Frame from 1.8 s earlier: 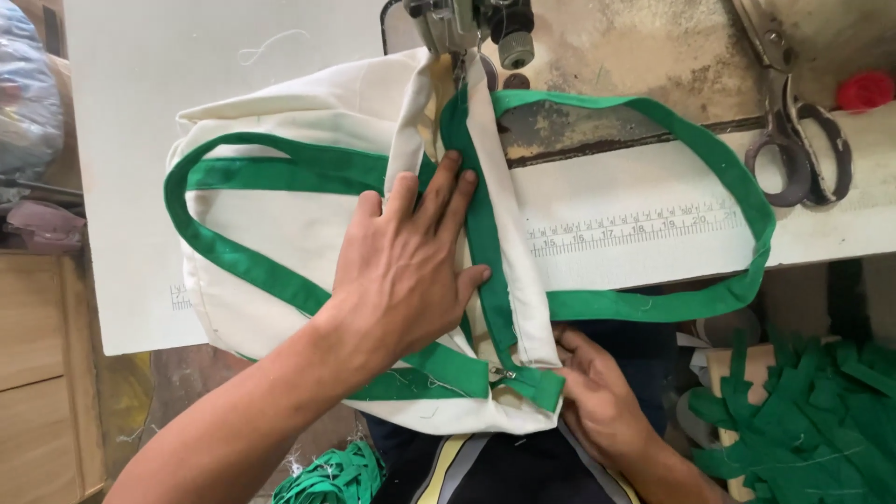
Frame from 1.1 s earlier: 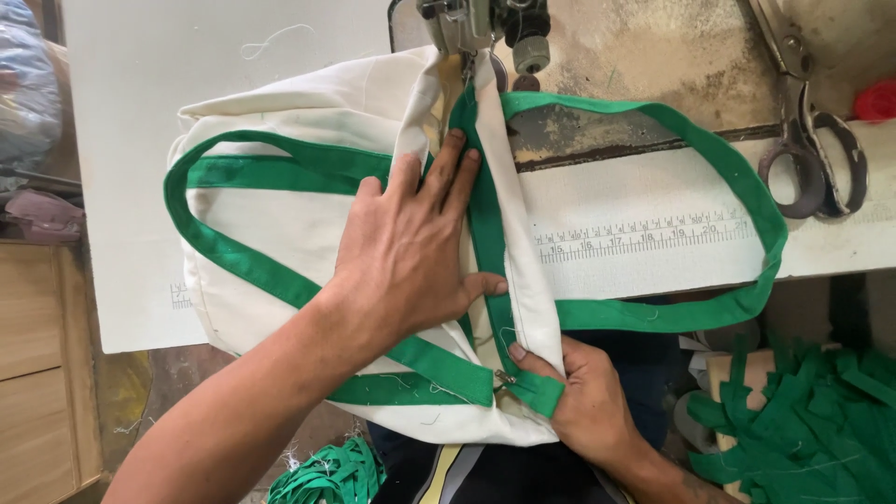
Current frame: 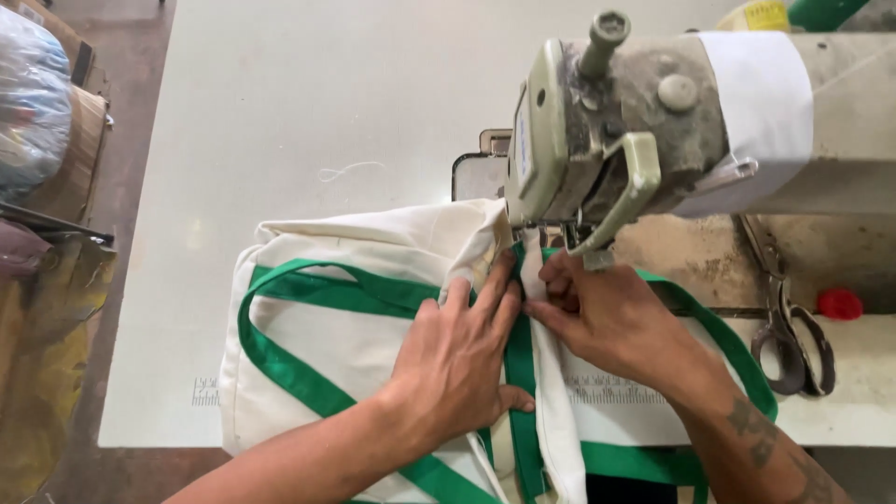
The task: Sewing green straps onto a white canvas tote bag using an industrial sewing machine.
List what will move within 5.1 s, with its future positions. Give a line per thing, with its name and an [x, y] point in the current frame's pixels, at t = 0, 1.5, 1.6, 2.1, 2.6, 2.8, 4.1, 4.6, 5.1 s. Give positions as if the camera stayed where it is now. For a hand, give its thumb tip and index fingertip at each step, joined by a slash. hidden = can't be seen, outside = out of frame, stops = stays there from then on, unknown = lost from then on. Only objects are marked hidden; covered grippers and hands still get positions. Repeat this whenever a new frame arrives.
left hand: [532, 406]/[512, 284] [527, 371]/[512, 265] [530, 372]/[504, 272] [529, 368]/[509, 258] [495, 293]/[500, 257] [502, 258]/[459, 191] [498, 303]/[496, 232] [508, 313]/[507, 254] [510, 320]/[506, 254]
right hand: [527, 303]/[550, 289] [535, 296]/[538, 288] [535, 294]/[540, 285] [525, 308]/[524, 278] [520, 306]/[517, 260] [517, 312]/[516, 260] [519, 313]/[517, 256] [520, 326]/[518, 263] [538, 374]/[548, 356]

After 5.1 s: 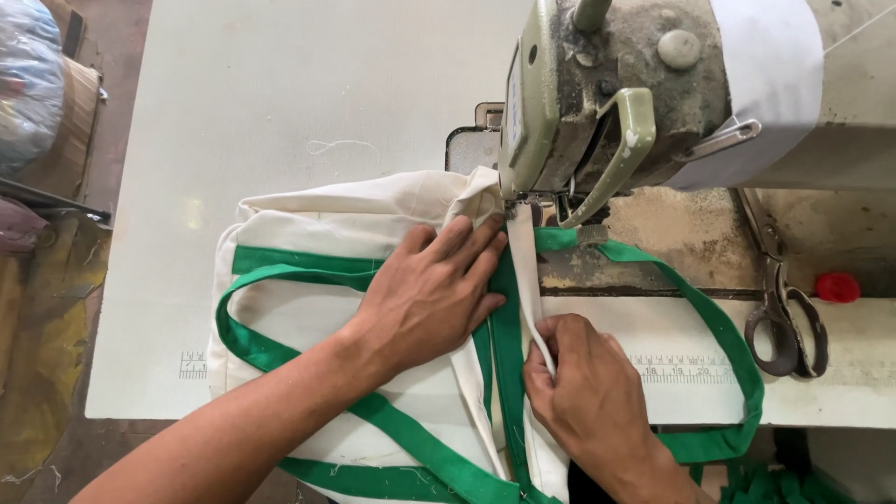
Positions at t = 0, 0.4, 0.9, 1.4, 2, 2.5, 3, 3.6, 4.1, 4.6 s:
left hand: [505, 299]/[502, 232] [505, 301]/[511, 237] [504, 258]/[498, 220] [505, 254]/[503, 196] [499, 295]/[515, 258] [496, 291]/[512, 259] [492, 295]/[509, 256] [495, 298]/[491, 251] [496, 297]/[502, 253] [495, 287]/[503, 251]
right hand: [532, 354]/[543, 336] [516, 372]/[523, 371] [513, 314]/[511, 247] [513, 312]/[512, 248] [513, 337]/[530, 237] [514, 316]/[513, 244] [513, 318]/[513, 245] [513, 318]/[514, 234] [511, 318]/[511, 239] [812, 259]/[821, 291]

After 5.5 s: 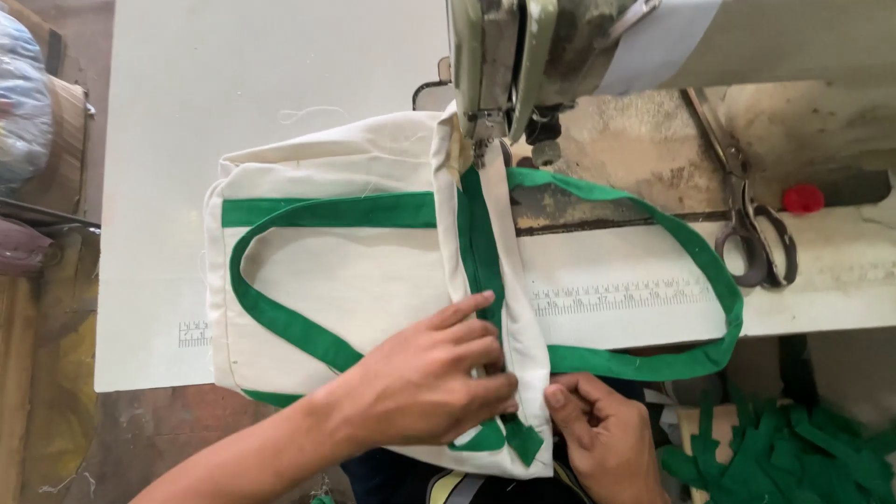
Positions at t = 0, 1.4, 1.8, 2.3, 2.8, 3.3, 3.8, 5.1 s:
white canvas tote bag with green straps: [375, 283] [368, 283] [361, 282] [359, 284] [356, 268] [357, 248] [360, 266] [380, 268]
left hand: [515, 408]/[504, 383] [504, 297]/[503, 256] [502, 296]/[497, 254] [493, 290]/[479, 230] [479, 280]/[482, 217] [473, 252]/[478, 192] [513, 447]/[506, 452] [478, 386]/[477, 351]
right hand: [543, 390]/[546, 404] [542, 437]/[531, 428] [533, 321]/[541, 299] [505, 292]/[487, 214] [503, 290]/[483, 219] [500, 270]/[479, 195] [493, 256]/[486, 188] [555, 399]/[566, 408]

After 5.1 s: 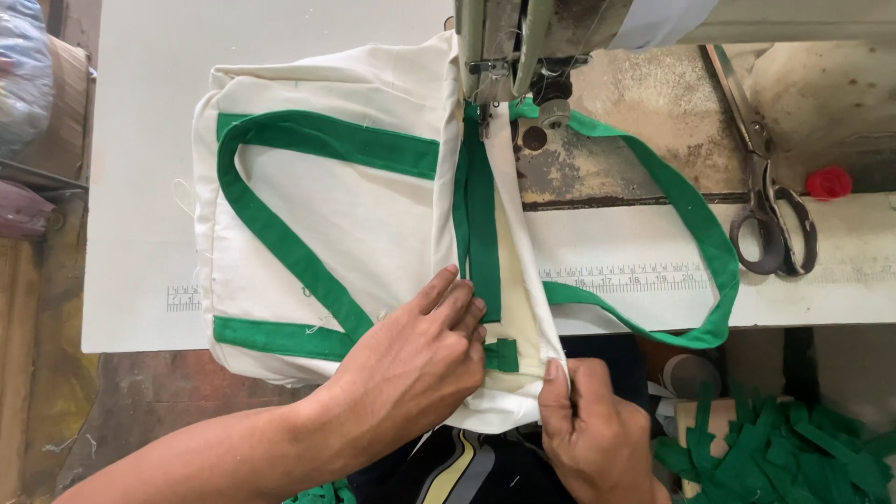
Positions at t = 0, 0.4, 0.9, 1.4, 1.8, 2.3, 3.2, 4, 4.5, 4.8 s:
white canvas tote bag with green straps: [372, 231] [366, 225] [358, 217] [362, 228] [355, 219] [358, 219] [352, 211] [338, 128] [337, 115] [346, 142]
left hand: [468, 356]/[470, 321] [477, 355]/[470, 342] [466, 325]/[470, 308] [486, 286]/[484, 278] [507, 301]/[493, 253] [486, 300]/[470, 265] [482, 267]/[485, 224] [460, 175]/[478, 139] [472, 335]/[465, 347] [495, 288]/[488, 250]
right hand: [549, 374]/[560, 384] [503, 383]/[516, 404] [536, 387]/[553, 397] [509, 391]/[521, 400] [516, 387]/[538, 391] [504, 316]/[493, 229] [497, 314]/[487, 225] [490, 230]/[480, 144] [492, 208]/[485, 130] [499, 262]/[539, 232]

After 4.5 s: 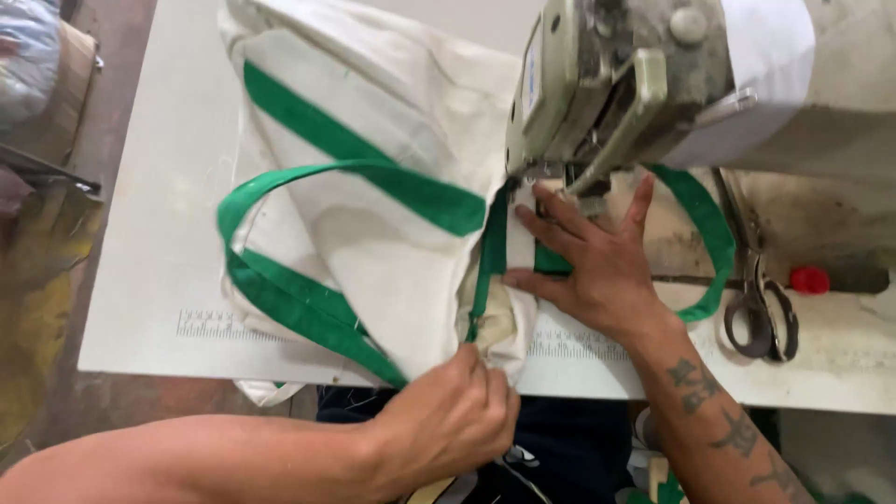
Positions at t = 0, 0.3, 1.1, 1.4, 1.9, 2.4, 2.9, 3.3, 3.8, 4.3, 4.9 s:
white canvas tote bag with green straps: [381, 182] [388, 209] [384, 200] [383, 197] [383, 191] [380, 191] [375, 189] [379, 155] [381, 136] [389, 112] [389, 155]
left hand: [487, 404]/[478, 414] [517, 365]/[512, 326] [484, 302]/[483, 303] [491, 306]/[485, 295] [499, 299]/[490, 295] [490, 313]/[516, 277] [474, 308]/[517, 274] [480, 271]/[516, 246] [484, 237]/[514, 227] [380, 242]/[450, 214] [489, 290]/[474, 280]
right hand: [513, 281]/[517, 213] [516, 333]/[553, 306] [512, 358]/[523, 344] [514, 362]/[521, 340] [516, 370]/[520, 338] [515, 338]/[519, 273] [512, 334]/[510, 274] [517, 298]/[513, 243] [521, 263]/[520, 215] [515, 254]/[518, 206] [517, 355]/[523, 309]

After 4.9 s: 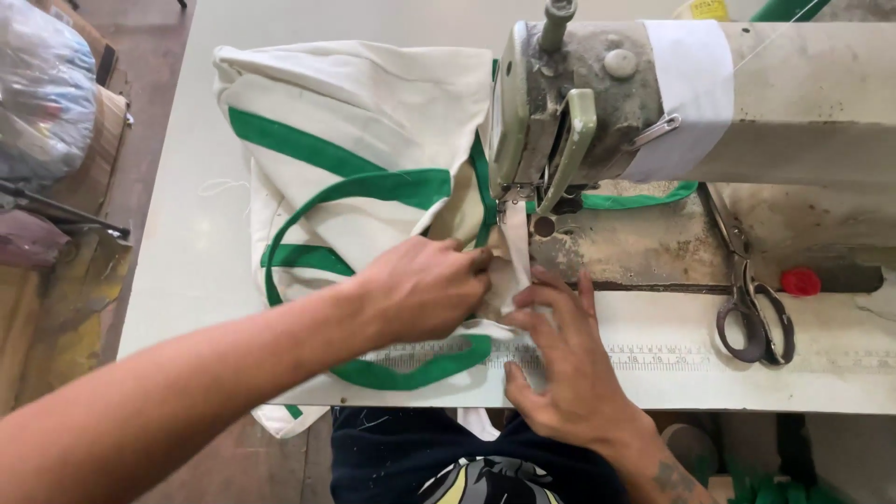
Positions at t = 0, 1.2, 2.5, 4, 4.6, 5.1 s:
white canvas tote bag with green straps: [381, 182] [372, 180] [377, 154] [361, 191] [350, 181] [335, 166]
left hand: [481, 300]/[468, 293] [470, 276]/[486, 260] [445, 304]/[456, 301] [513, 351]/[481, 291] [495, 355]/[491, 261] [489, 321]/[488, 243]
right hand: [511, 361]/[512, 316] [510, 276]/[518, 259] [514, 254]/[504, 219] [515, 304]/[499, 281] [515, 298]/[505, 286] [512, 273]/[502, 249]

